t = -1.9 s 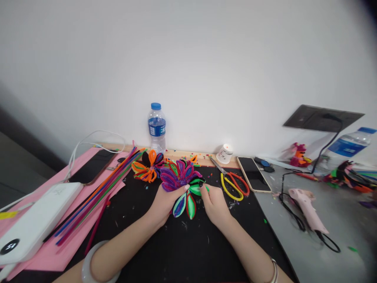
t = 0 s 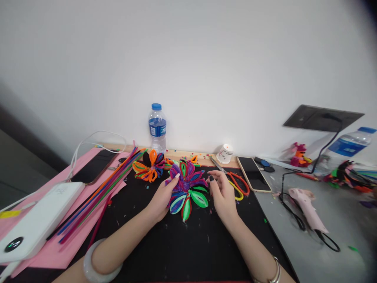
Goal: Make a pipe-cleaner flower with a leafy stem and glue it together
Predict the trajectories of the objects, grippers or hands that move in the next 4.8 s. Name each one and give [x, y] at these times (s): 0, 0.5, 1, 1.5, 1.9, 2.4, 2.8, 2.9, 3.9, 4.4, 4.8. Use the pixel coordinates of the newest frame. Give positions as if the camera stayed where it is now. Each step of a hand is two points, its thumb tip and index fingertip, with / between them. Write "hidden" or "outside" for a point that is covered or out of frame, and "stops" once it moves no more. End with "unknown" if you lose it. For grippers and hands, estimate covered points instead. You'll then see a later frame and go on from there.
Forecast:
purple and green pipe-cleaner flower: [187, 189] [194, 216] [190, 198] [191, 186] [192, 183] [192, 182] [182, 170] [166, 158] [154, 162] [149, 164] [149, 164]
left hand: [179, 174]/[183, 175] [195, 196]/[196, 201] [186, 182]/[189, 177] [187, 180]/[190, 173] [187, 183]/[188, 187] [187, 183]/[188, 183] [177, 172]/[177, 170] [160, 161]/[160, 157] unknown
right hand: [213, 179]/[210, 174] [210, 176]/[200, 180] [210, 175]/[204, 176] [202, 189]/[199, 181] [204, 185]/[202, 179] [204, 184]/[202, 178] [205, 181]/[204, 177] [208, 178]/[207, 176] [214, 176]/[211, 173] [225, 173]/[219, 168] [224, 172]/[219, 169]

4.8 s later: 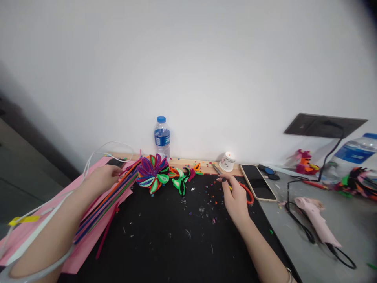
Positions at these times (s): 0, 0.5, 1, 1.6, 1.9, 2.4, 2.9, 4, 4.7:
magenta pipe cleaner: hidden [123, 166] [195, 217] [215, 213] [204, 186] [191, 176] [191, 180] stops
right hand: [225, 181]/[220, 177] [223, 182]/[219, 177] [226, 179]/[221, 181] [242, 177]/[239, 181] [234, 176]/[229, 177] [205, 198]/[197, 189] [195, 208]/[191, 205] [188, 217]/[192, 213] [188, 220]/[187, 221]

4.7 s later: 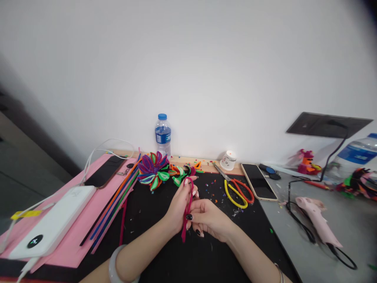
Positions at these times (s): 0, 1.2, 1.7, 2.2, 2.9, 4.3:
magenta pipe cleaner: [190, 179] [199, 173] [197, 170] [193, 168] stops
left hand: [189, 181]/[196, 178] [197, 189]/[199, 192] [195, 187]/[196, 193] [190, 184]/[192, 191] [190, 184]/[191, 191] [191, 185]/[193, 194]
right hand: [188, 217]/[186, 219] [194, 202]/[195, 203] [197, 197]/[198, 201] [203, 190]/[202, 198] [196, 200]/[198, 201] [194, 204]/[198, 206]

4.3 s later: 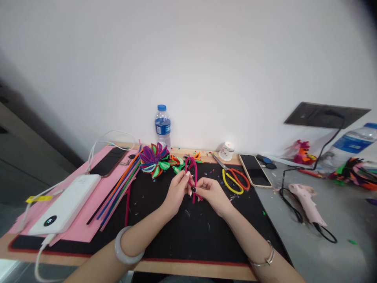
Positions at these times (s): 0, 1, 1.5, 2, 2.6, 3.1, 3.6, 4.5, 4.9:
magenta pipe cleaner: [191, 159] [188, 159] [185, 158] [211, 142] [204, 146] [203, 146] [204, 144] [183, 194] [192, 193]
green pipe cleaner: [120, 188] [120, 188] [120, 188] [120, 188] [120, 182] [117, 181] [93, 149] [194, 182] [196, 188]
light pink pipe cleaner: [120, 193] [120, 193] [120, 193] [120, 193] [120, 193] [113, 191] [88, 160] [181, 195] [186, 198]
left hand: [190, 172]/[192, 180] [186, 168]/[193, 163] [187, 167]/[190, 161] [134, 175]/[130, 175] [125, 175]/[126, 173] [132, 174]/[125, 178] [112, 149]/[101, 158] [193, 181]/[189, 193] [196, 188]/[189, 200]
right hand: [194, 189]/[197, 191] [196, 189]/[197, 187] [201, 180]/[198, 181] [215, 172]/[211, 173] [213, 173]/[209, 173] [212, 173]/[208, 174] [213, 172]/[207, 167] [211, 174]/[213, 177] [216, 170]/[217, 173]

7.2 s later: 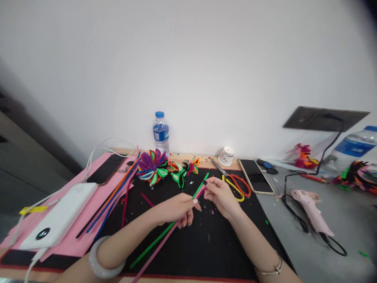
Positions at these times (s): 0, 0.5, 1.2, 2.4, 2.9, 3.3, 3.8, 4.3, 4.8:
magenta pipe cleaner: [165, 217] [185, 203] stops
green pipe cleaner: [174, 222] [159, 175] [176, 178] [189, 211] [190, 217] [199, 192] [201, 185] [200, 182] [200, 182]
light pink pipe cleaner: [174, 228] [193, 225] stops
left hand: [200, 200]/[201, 211] [155, 151]/[159, 155] [176, 163]/[179, 170] [194, 187]/[199, 197] [198, 192]/[196, 207] [202, 203]/[205, 183] [193, 193]/[197, 187] [189, 190]/[189, 195] [188, 190]/[188, 197]
right hand: [206, 183]/[207, 184] [222, 173]/[228, 169] [208, 181]/[206, 181] [207, 181]/[202, 183] [205, 182]/[201, 181] [215, 176]/[217, 180] [217, 175]/[219, 178] stops

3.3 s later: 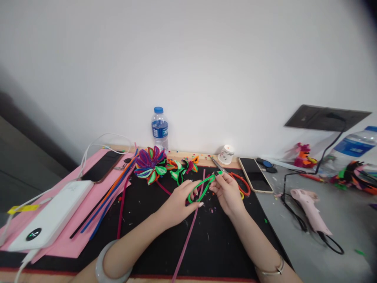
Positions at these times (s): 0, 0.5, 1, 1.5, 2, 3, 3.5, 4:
green pipe cleaner: [199, 191] [202, 184] [201, 181] [200, 181] [199, 180] [195, 178] [193, 195] [171, 214]
left hand: [203, 203]/[205, 182] [193, 192]/[198, 185] [189, 189]/[189, 194] [188, 189]/[187, 196] [187, 188]/[190, 179] [179, 175]/[180, 174] [177, 172]/[179, 177] [190, 187]/[194, 183]
right hand: [216, 175]/[218, 178] [218, 174]/[220, 177] [218, 174]/[221, 177] [219, 174]/[221, 177] [219, 174]/[221, 177] [213, 176]/[213, 179] [204, 182]/[201, 189] [200, 187]/[197, 185]

